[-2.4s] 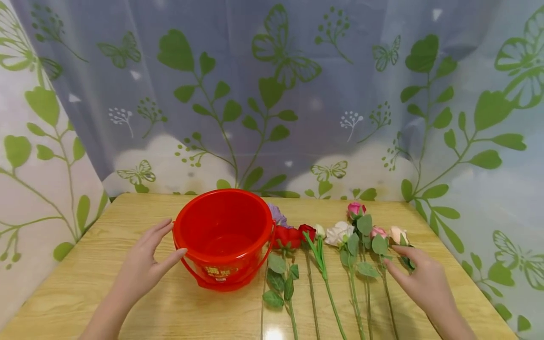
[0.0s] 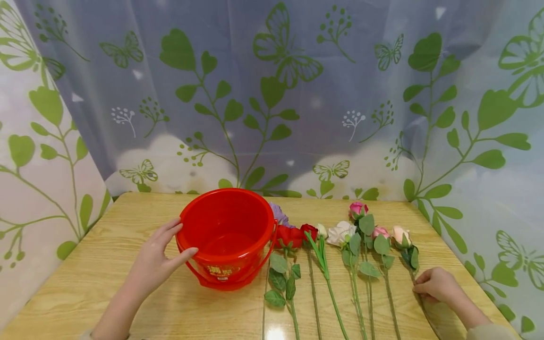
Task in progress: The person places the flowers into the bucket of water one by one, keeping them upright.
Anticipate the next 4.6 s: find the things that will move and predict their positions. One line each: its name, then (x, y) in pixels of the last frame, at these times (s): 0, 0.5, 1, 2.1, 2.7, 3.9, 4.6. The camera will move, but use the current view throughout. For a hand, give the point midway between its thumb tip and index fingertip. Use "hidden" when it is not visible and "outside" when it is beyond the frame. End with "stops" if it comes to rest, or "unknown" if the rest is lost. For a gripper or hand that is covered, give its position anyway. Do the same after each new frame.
peach rose: (411, 260) (411, 258) (413, 249) (400, 227) (376, 214) (342, 202) (321, 200)
right hand: (409, 282) (409, 279) (410, 269) (394, 247) (371, 236) (337, 227) (318, 225)

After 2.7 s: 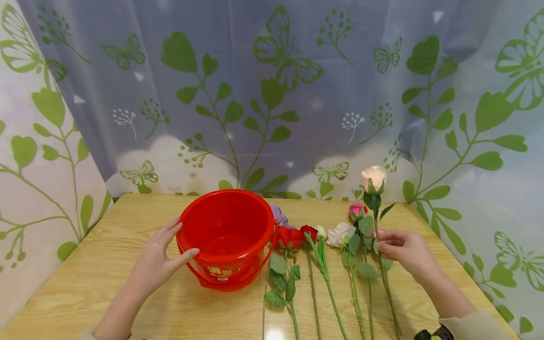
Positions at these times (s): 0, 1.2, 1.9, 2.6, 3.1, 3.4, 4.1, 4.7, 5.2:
peach rose: (375, 213) (339, 201) (319, 200) (307, 192) (308, 181) (310, 172) (316, 153) (325, 134) (299, 140)
right hand: (371, 237) (337, 228) (317, 225) (303, 218) (302, 208) (302, 200) (305, 177) (308, 155) (285, 163)

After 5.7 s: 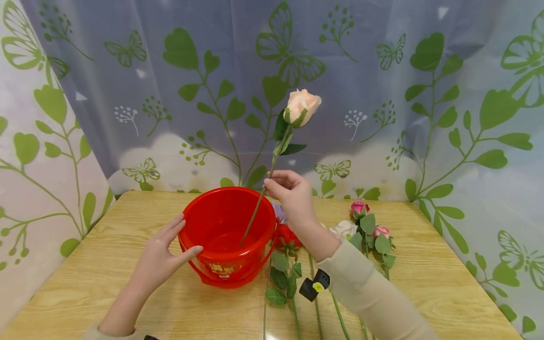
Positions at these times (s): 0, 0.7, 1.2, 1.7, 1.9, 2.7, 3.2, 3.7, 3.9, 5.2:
peach rose: (278, 154) (263, 170) (252, 176) (243, 182) (241, 184) (238, 180) (237, 178) (233, 182) (231, 183) (232, 189)
right hand: (267, 179) (256, 194) (249, 202) (244, 208) (242, 209) (239, 202) (239, 199) (237, 204) (237, 205) (245, 205)

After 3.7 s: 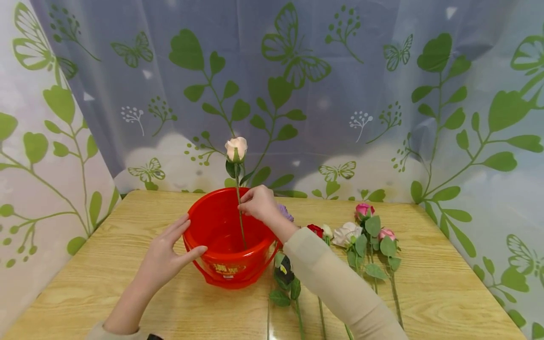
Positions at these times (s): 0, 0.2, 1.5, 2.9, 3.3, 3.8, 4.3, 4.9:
right hand: (241, 204) (241, 206) (249, 205) (313, 226) (330, 234) (351, 244) (370, 251) (387, 259)

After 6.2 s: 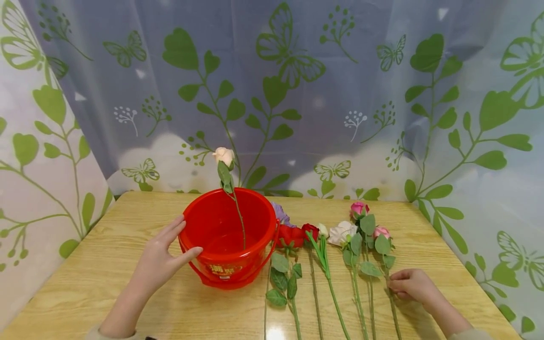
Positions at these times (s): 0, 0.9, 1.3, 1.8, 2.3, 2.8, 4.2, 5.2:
light pink rose: (386, 262) (385, 262) (389, 260) (396, 253) (398, 242) (394, 231) (360, 198) (362, 166)
right hand: (384, 276) (380, 278) (382, 277) (388, 270) (389, 261) (382, 248) (342, 214) (344, 176)

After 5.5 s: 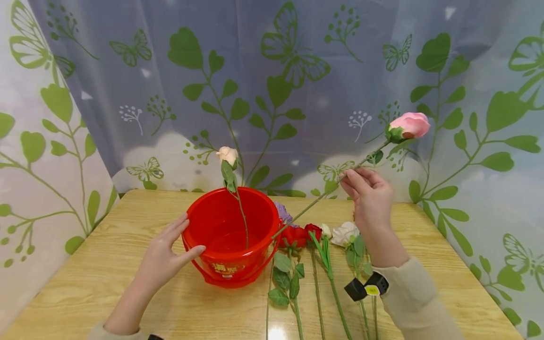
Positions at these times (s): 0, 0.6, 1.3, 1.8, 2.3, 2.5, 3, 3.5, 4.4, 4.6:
light pink rose: (364, 162) (330, 159) (286, 174) (275, 181) (265, 182) (260, 183) (256, 187) (253, 185) (246, 186) (246, 186)
right hand: (345, 170) (312, 170) (278, 186) (269, 195) (261, 196) (258, 198) (256, 203) (252, 200) (264, 211) (273, 216)

